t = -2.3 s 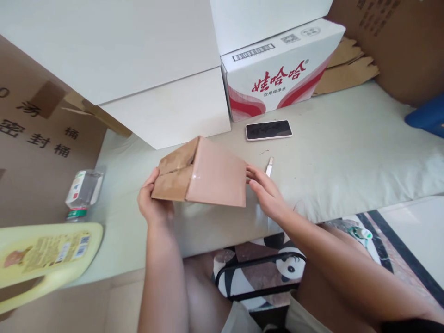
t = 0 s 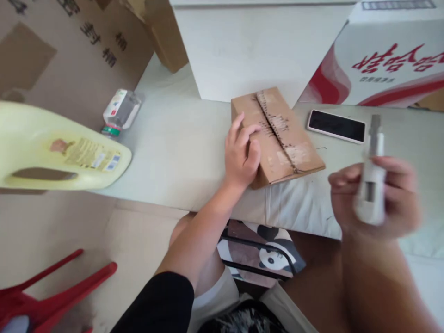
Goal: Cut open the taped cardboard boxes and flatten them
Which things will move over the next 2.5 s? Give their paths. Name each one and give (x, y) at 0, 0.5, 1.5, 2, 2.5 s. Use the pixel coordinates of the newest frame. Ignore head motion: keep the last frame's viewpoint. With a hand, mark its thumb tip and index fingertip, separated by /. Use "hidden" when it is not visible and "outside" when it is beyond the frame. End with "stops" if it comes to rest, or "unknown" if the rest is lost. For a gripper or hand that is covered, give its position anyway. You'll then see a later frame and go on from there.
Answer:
white utility knife: (372, 176) (318, 203) (305, 208) (416, 270) (306, 167)
right hand: (357, 179)/(364, 162) (299, 191)/(288, 185) (299, 197)/(285, 193) (351, 216)/(337, 218) (302, 186)/(298, 166)

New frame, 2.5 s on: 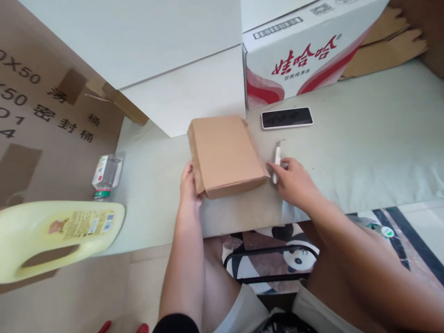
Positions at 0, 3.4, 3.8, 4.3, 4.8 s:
small brown cardboard box: hidden outside (386, 50) stops
white utility knife: (277, 163) (267, 166) stops
right hand: (279, 181)/(271, 165) outside (330, 142)/(327, 139) (320, 163)/(315, 147) unknown

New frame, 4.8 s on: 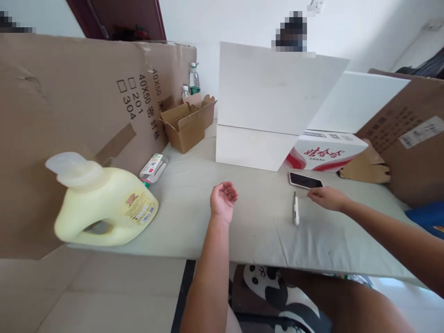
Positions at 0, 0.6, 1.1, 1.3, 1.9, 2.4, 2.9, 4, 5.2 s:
small brown cardboard box: (189, 124) (189, 124) (188, 138) (217, 173) (287, 207) (265, 203) (261, 206) (261, 209) (267, 209)
left hand: (223, 185)/(229, 184) (190, 194)/(190, 207) (173, 201)/(175, 210) (169, 205)/(172, 204) (249, 185)/(260, 186) (251, 189)/(256, 190) (257, 190)/(252, 196) (255, 189)/(252, 181) (269, 190)/(274, 187)

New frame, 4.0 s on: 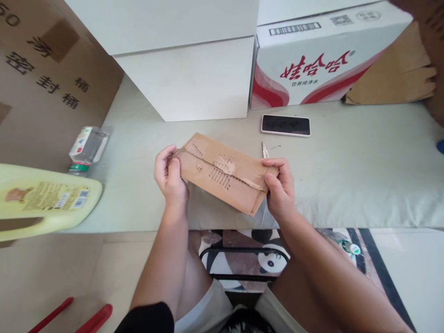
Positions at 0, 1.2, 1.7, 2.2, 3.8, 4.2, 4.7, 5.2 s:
small brown cardboard box: (222, 173) (227, 172) (209, 158) (213, 147) hidden (222, 157) (226, 157) (229, 156)
white utility knife: (265, 152) (265, 152) (265, 152) (265, 152) (258, 160) (285, 154) (298, 186) (261, 210)
left hand: (175, 159)/(174, 149) (185, 159)/(195, 153) (151, 158)/(164, 149) (173, 156)/(189, 161) unknown
right hand: (264, 175)/(263, 167) (280, 177)/(264, 164) (262, 164)/(250, 164) (251, 184)/(237, 164) (263, 171)/(262, 159) (288, 158)/(285, 144) (274, 182)/(274, 167) (243, 198)/(242, 188)

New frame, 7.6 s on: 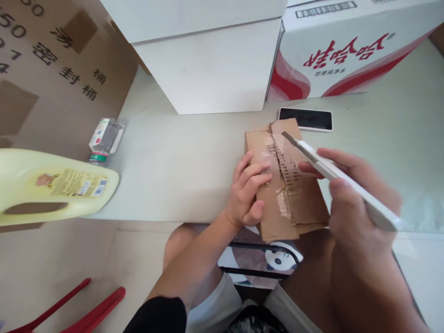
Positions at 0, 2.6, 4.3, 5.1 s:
small brown cardboard box: (286, 180) (249, 152) (253, 142) (251, 144)
white utility knife: (343, 183) (292, 159) (292, 159) hidden
left hand: (264, 204)/(274, 180) (206, 149)/(223, 152) (208, 149)/(214, 147) (203, 152)/(206, 161)
right hand: (319, 176)/(308, 154) (279, 182)/(271, 170) (296, 166)/(309, 139) (284, 170)/(295, 144)

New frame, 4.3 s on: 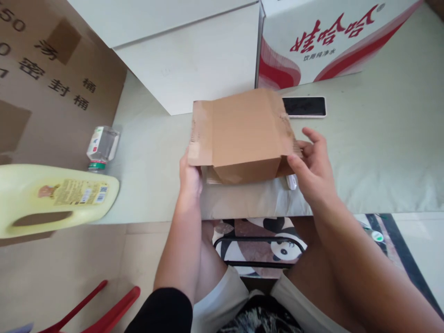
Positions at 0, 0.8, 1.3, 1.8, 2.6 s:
small brown cardboard box: (243, 136) (241, 138) (248, 145) (226, 145) (225, 142)
left hand: (199, 147)/(206, 145) (194, 151)/(199, 160) (210, 154)/(202, 148) unknown
right hand: (286, 156)/(299, 128) (276, 161)/(286, 134) (304, 152)/(296, 145) (305, 148)/(303, 139) (277, 182)/(278, 191)

